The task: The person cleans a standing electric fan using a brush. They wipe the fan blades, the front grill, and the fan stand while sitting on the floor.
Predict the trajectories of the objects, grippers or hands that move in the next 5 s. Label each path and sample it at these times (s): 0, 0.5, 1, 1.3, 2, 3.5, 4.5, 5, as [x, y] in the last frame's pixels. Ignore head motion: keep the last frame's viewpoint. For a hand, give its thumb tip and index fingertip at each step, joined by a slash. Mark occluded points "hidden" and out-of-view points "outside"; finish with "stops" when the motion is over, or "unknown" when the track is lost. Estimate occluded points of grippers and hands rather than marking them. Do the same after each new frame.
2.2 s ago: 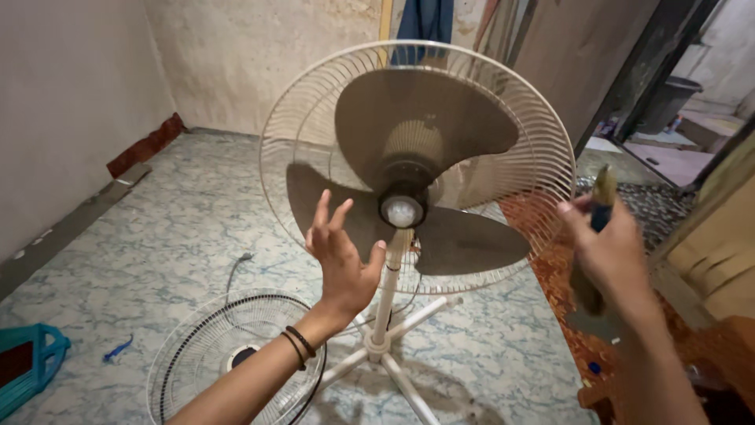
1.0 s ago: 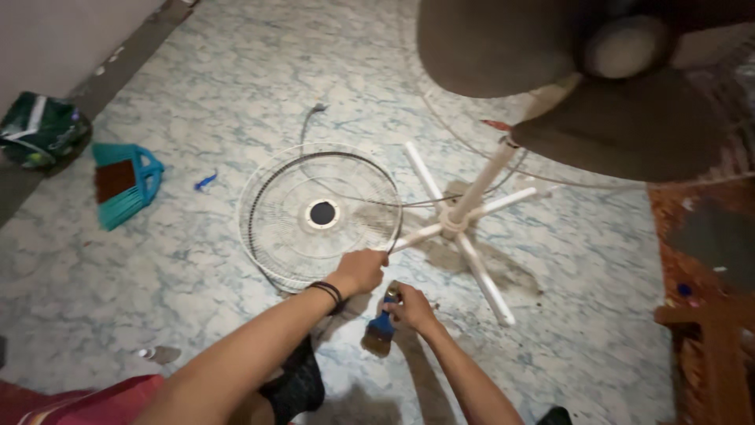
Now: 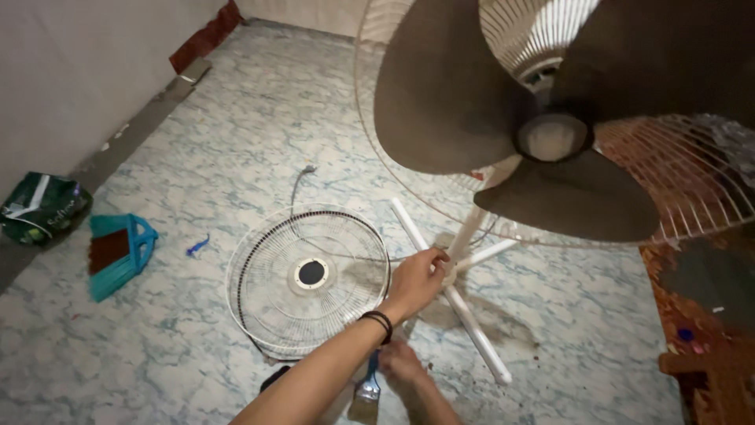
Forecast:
translucent round blade cap: [552, 136] [552, 136] [552, 136] [552, 136] [552, 136] [558, 106] [582, 113] [582, 113]
dark three-blade fan propeller: [550, 124] [550, 124] [550, 124] [550, 124] [550, 124] [558, 89] [577, 97] [562, 97]
left hand: [445, 263]/[447, 254] [418, 334]/[405, 319] [401, 347]/[397, 347] [491, 258]/[480, 254] [571, 140]/[546, 123] [577, 117]/[520, 136] outside [421, 57]/[396, 21]
right hand: [375, 348]/[375, 332] [410, 328]/[406, 323] [420, 342]/[421, 332] [497, 264]/[490, 250] [597, 142]/[601, 122] [587, 152]/[590, 136] [598, 145]/[600, 140] [597, 143]/[602, 136]

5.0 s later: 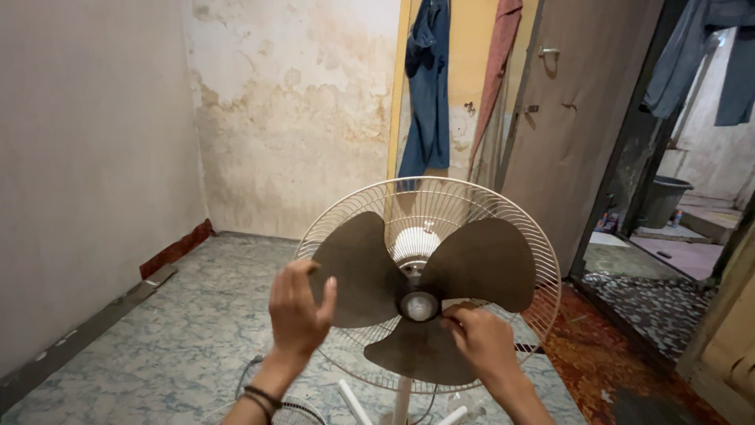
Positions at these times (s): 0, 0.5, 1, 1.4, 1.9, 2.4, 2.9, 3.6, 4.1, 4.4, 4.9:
translucent round blade cap: [419, 307] [419, 307] [424, 313] [426, 312] [429, 312] [432, 315] stops
dark three-blade fan propeller: [418, 296] [425, 298] [428, 302] [431, 300] [434, 300] [437, 301] stops
left hand: [330, 283]/[312, 267] [339, 325]/[345, 322] [347, 316]/[357, 327] [350, 316]/[359, 329] [352, 320]/[360, 326] [354, 321]/[362, 326] [355, 321]/[362, 326] [360, 323]/[365, 331] stops
right hand: [444, 323]/[448, 318] [445, 325]/[447, 319] [424, 320]/[445, 342] [433, 301]/[410, 331] [430, 303]/[426, 332] [434, 305]/[426, 329] [428, 308]/[440, 342] [442, 310]/[431, 347] [456, 307]/[431, 335] [430, 315]/[446, 340] [443, 310]/[430, 339]

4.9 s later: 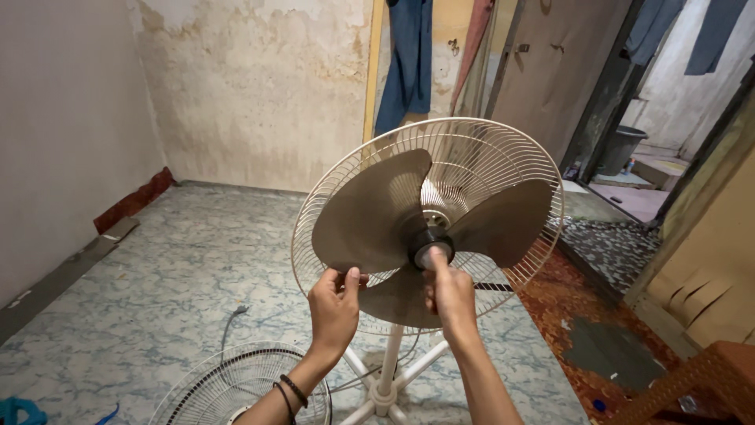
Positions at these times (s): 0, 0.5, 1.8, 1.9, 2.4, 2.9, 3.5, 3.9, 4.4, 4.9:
right hand: [440, 250]/[424, 279] [415, 265]/[448, 247] [423, 261]/[445, 275] [417, 265]/[454, 258] [421, 259]/[441, 277] [426, 257]/[444, 275] [420, 260]/[446, 253] [419, 261]/[445, 258] [420, 260]/[448, 263] [419, 259]/[447, 252]

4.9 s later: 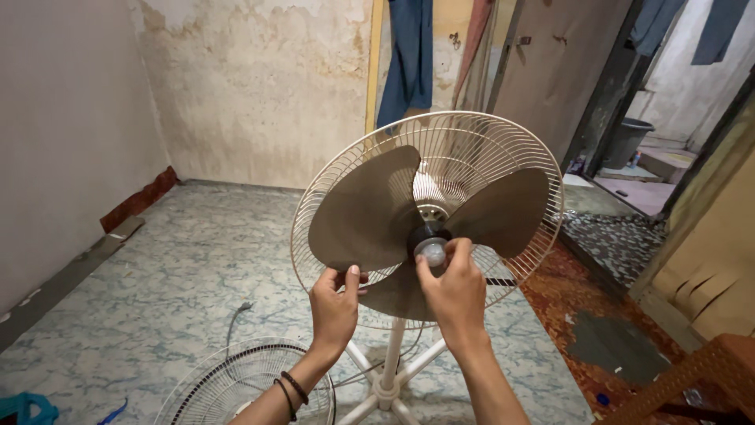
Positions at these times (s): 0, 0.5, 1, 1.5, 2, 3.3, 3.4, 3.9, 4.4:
right hand: [419, 253]/[447, 247] [422, 250]/[443, 263] [411, 256]/[447, 245] [416, 260]/[453, 246] [417, 261]/[446, 248] [424, 265]/[445, 247] [420, 263]/[446, 255] [422, 263]/[446, 246] [419, 262]/[448, 259]

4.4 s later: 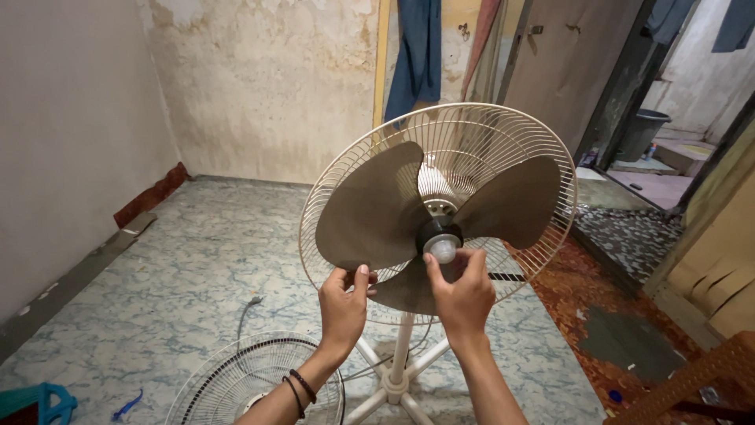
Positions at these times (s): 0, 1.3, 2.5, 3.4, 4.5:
right hand: [428, 258]/[458, 254] [430, 260]/[456, 257] [430, 261]/[453, 243] [428, 257]/[456, 249] [421, 261]/[466, 241]

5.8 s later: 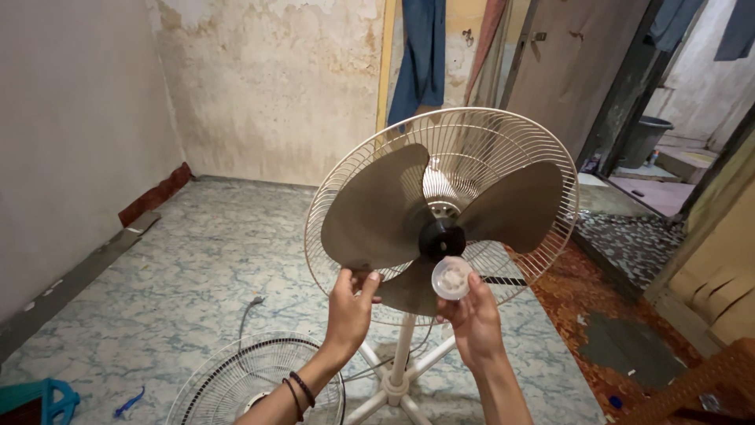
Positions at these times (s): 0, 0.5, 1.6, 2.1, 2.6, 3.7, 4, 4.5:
blue-handled paintbrush: hidden hidden outside outside outside outside outside [474, 418]
translucent round blade cap: [452, 279] [422, 307] [327, 385] [313, 393] [322, 382] [396, 401] [404, 401] [405, 394]
left hand: [375, 274]/[374, 267] [408, 321]/[406, 284] [343, 401]/[333, 366] [327, 414]/[317, 378] [330, 380]/[329, 374] [392, 379]/[410, 397] [397, 374]/[418, 388] [390, 371]/[419, 387]
right hand: [474, 275]/[446, 266] [443, 301]/[420, 292] outside outside outside outside/[440, 422] outside outside/[456, 404]

